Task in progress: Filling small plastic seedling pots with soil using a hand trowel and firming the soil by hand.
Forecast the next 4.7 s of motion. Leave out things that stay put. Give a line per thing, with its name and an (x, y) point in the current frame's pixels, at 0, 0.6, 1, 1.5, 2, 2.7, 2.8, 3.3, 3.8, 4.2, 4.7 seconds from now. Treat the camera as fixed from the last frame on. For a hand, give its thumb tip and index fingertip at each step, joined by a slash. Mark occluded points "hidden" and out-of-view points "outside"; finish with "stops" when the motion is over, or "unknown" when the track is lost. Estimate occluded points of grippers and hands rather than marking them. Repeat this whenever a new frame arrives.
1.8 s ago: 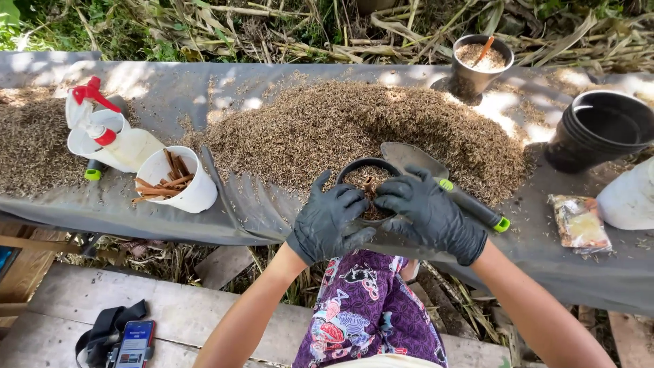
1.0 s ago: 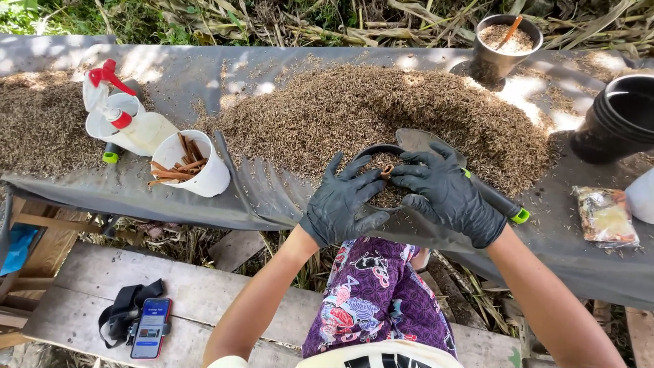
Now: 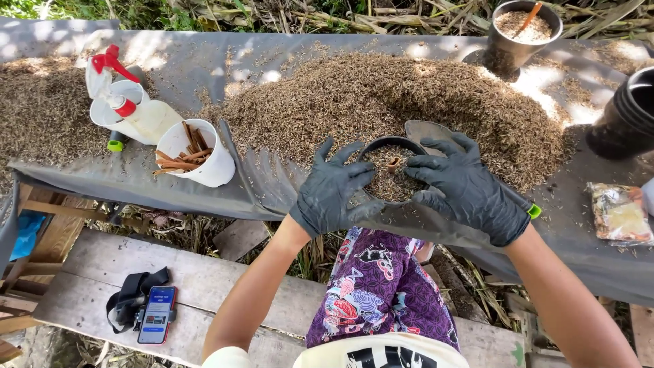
left hand: (368, 204)/(382, 186) (382, 223)/(387, 188) (353, 189)/(377, 165) (390, 226)/(385, 188) (393, 226)/(391, 187) (398, 209)/(389, 169) (401, 207)/(391, 167) (398, 206)/(388, 154) (393, 209)/(387, 180) (391, 211)/(386, 192) (391, 208)/(382, 186)
right hand: (409, 204)/(404, 174) (405, 206)/(404, 168) (433, 187)/(423, 152) (413, 208)/(412, 177) (401, 223)/(398, 184) (409, 195)/(405, 160) (407, 196)/(403, 159) (400, 195)/(392, 158) (408, 212)/(404, 177) (396, 225)/(397, 189) (406, 221)/(408, 190)

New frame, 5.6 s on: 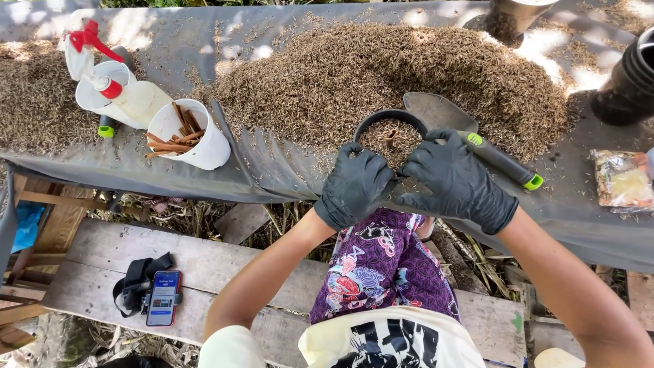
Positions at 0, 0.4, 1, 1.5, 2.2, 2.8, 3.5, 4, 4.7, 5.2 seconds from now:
left hand: (391, 178)/(381, 178) (394, 180)/(383, 177) (391, 178)/(384, 161) (395, 182)/(389, 158) (399, 187)/(392, 156) (386, 184)/(379, 148) (384, 187)/(367, 155) (390, 186)/(378, 140) (386, 191)/(384, 136) (349, 130)/(368, 119)
right hand: (391, 206)/(409, 173) (394, 203)/(406, 171) (399, 192)/(401, 158) (399, 189)/(402, 156) (401, 187)/(402, 152) (430, 155)/(434, 129) (424, 142)/(425, 120) (427, 143)/(428, 121) (404, 163)/(397, 131) (403, 157)/(388, 126)

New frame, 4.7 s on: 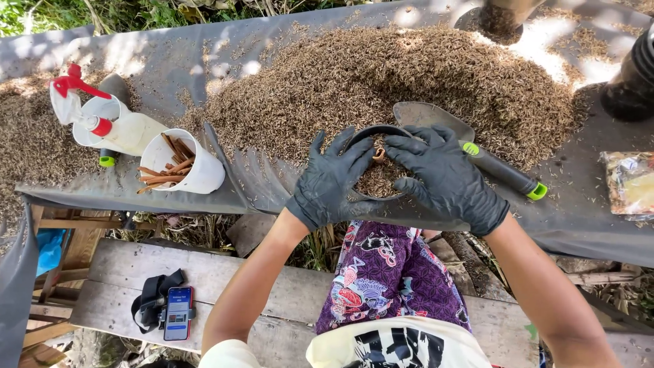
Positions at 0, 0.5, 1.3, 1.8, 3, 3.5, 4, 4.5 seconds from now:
left hand: (378, 209)/(374, 152) (335, 151)/(357, 134) (379, 219)/(374, 181) (379, 221)/(377, 185) (377, 206)/(365, 176) (351, 195)/(342, 153) (371, 191)/(346, 139) (371, 187)/(351, 149)
right hand: (391, 185)/(384, 150) (390, 180)/(374, 146) (391, 210)/(386, 178) (391, 218)/(394, 184) (390, 204)/(390, 170) (428, 157)/(426, 138) (418, 152)/(414, 137) (416, 152)/(415, 141)

